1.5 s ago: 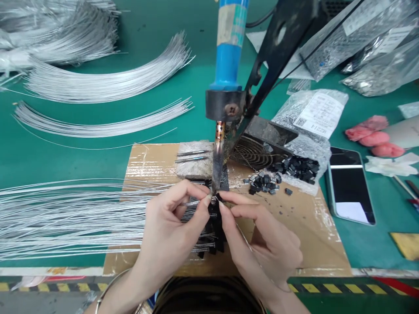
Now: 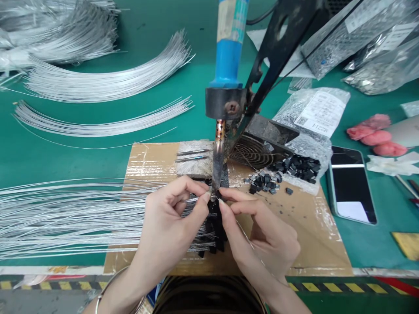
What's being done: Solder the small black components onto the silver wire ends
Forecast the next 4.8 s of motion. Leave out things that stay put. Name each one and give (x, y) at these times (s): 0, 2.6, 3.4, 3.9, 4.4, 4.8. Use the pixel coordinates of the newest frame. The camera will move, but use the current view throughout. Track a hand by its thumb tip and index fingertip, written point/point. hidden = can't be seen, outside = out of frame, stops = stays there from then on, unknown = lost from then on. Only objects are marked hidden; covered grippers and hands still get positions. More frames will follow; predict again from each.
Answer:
pair of silver wires: hidden hidden (107, 127) (97, 162) (79, 225) outside
left hand: (211, 195)/(210, 202) (163, 123)/(163, 126) (158, 107)/(156, 108) unknown
right hand: (224, 209)/(224, 214) (323, 250)/outside (351, 237)/(324, 261) (393, 227)/(298, 212) (298, 204)/(295, 187) outside/(199, 303)

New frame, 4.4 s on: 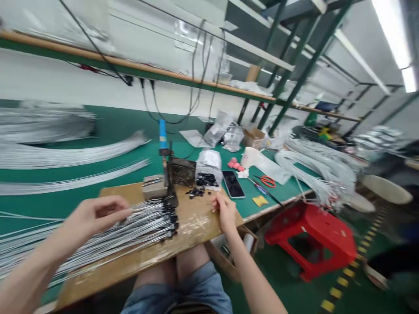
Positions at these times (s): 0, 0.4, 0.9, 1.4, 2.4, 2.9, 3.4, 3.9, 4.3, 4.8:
thin solder wire: hidden hidden hidden (193, 218) (190, 207) (189, 206) (188, 205) stops
pair of silver wires: (82, 220) (80, 241) (82, 263) (118, 222) (158, 214) (157, 216) (157, 216) (156, 212) stops
left hand: (118, 232)/(118, 228) (153, 236)/(140, 243) (159, 243)/(147, 256) unknown
right hand: (209, 194)/(209, 190) (158, 236)/(161, 244) (169, 240)/(172, 251) (181, 218)/(184, 229) (181, 203)/(176, 212) (187, 201)/(177, 205) (189, 201)/(178, 204) (175, 205)/(169, 205) (170, 205)/(167, 207) (170, 204)/(168, 209)

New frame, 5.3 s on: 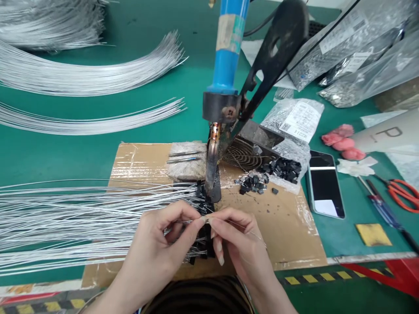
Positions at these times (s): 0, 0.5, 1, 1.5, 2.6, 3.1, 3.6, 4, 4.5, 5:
right hand: (213, 219)/(208, 225) (214, 218)/(207, 222) (214, 216)/(208, 222) (227, 216)/(211, 215) (212, 220)/(208, 220) (213, 219)/(207, 220) (213, 218)/(208, 222) stops

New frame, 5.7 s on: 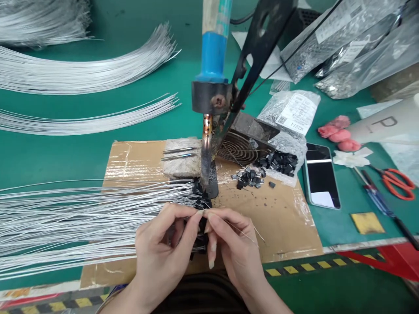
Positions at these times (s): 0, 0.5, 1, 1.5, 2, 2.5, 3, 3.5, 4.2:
thin solder wire: (242, 229) (305, 214) (307, 225) (252, 228) (244, 227) (243, 228) (246, 236) (244, 233) (247, 226)
pair of silver wires: (184, 218) (183, 216) (181, 216) (182, 217) (183, 220) (184, 218) (182, 208) (181, 200) (180, 196)
small black component: (272, 184) (267, 183) (267, 198) (213, 213) (206, 216) (206, 214) (201, 203) (199, 193) (199, 190)
left hand: (194, 215)/(198, 222) (195, 215)/(196, 218) (192, 214)/(192, 219) (196, 217)/(198, 223) (199, 216)/(200, 225) (200, 215)/(201, 223) (197, 204)/(197, 210) (197, 196)/(195, 202) (197, 191)/(196, 197)
right hand: (213, 215)/(205, 216) (268, 182)/(272, 182) (267, 193)/(271, 192) (218, 211)/(215, 210) (210, 214)/(206, 214) (218, 210)/(208, 208) (234, 210)/(233, 225) (219, 210)/(224, 222) (220, 204)/(226, 215)

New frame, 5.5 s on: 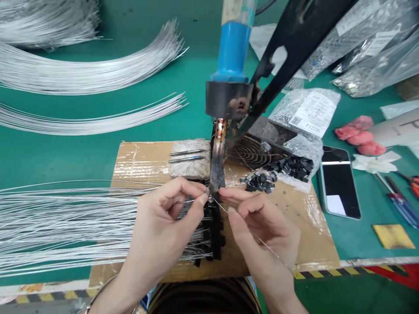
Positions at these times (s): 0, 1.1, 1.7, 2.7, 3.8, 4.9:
thin solder wire: (260, 240) (260, 244) (258, 245) (255, 246) (251, 248) (250, 246)
right hand: (230, 211)/(237, 227) (227, 213)/(234, 227) (226, 211)/(233, 226) (226, 214)/(230, 226) (222, 216)/(225, 223) (222, 215)/(224, 222)

